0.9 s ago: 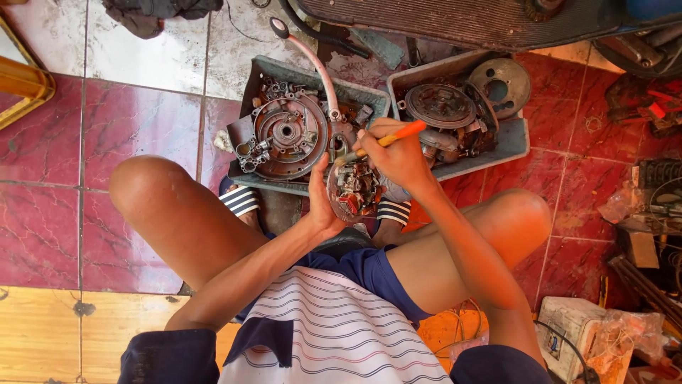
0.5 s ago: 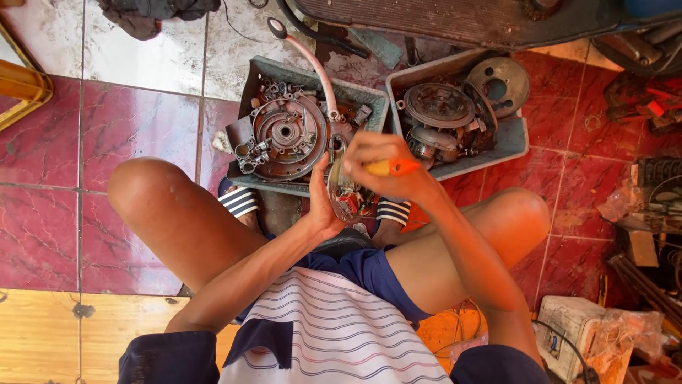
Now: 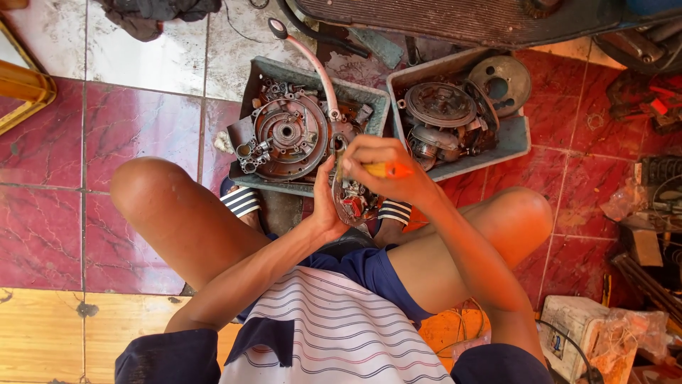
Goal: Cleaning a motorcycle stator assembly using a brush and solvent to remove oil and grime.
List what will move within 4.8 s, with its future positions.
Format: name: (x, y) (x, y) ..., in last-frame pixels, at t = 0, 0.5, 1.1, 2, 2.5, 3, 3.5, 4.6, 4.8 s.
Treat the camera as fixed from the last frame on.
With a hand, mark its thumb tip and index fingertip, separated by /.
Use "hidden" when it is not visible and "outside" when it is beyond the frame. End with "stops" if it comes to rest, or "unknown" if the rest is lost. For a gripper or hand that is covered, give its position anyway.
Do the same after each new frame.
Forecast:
round metal stator assembly with copper coils: (352, 193) (342, 190) (341, 188) (338, 182) (331, 165) (322, 157) (329, 156) (342, 165) (346, 167)
paintbrush with yellow and orange handle: (375, 170) (366, 191) (373, 187) (370, 196) (367, 208) (388, 206) (412, 191) (408, 182) (415, 176)
left hand: (330, 151)/(368, 158) (325, 153)/(357, 156) (331, 156)/(356, 162) (320, 147)/(356, 155) (306, 152)/(342, 152) (280, 135)/(323, 118) (295, 142)/(326, 112) (315, 155)/(342, 121) (322, 155)/(349, 122)
right hand: (346, 162)/(351, 181) (333, 182)/(341, 195) (339, 187)/(357, 199) (330, 197)/(352, 212) (329, 212)/(345, 219) (358, 198)/(341, 191) (387, 174)/(369, 165) (387, 161)/(369, 148) (389, 157)/(369, 153)

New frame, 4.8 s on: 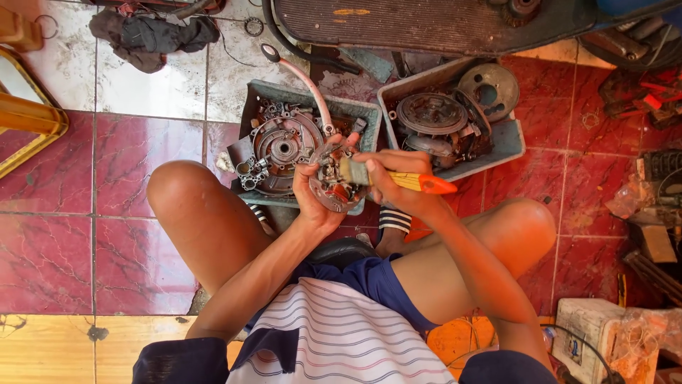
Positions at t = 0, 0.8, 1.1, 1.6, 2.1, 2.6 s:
round metal stator assembly with copper coils: (338, 176) (335, 170) (330, 167) (326, 161) (330, 166) (335, 174)
paintbrush with yellow and orange handle: (399, 178) (396, 173) (392, 178) (393, 164) (400, 159) (388, 167)
left hand: (314, 166)/(339, 134) (313, 157)/(338, 130) (306, 155)/(330, 128) (293, 149)/(320, 120) (297, 157)/(329, 123) (315, 161)/(340, 138)
right hand: (373, 162)/(353, 159) (369, 162)/(354, 161) (366, 165)/(350, 162) (374, 150)/(363, 146) (379, 141)/(364, 137) (363, 150)/(351, 145)

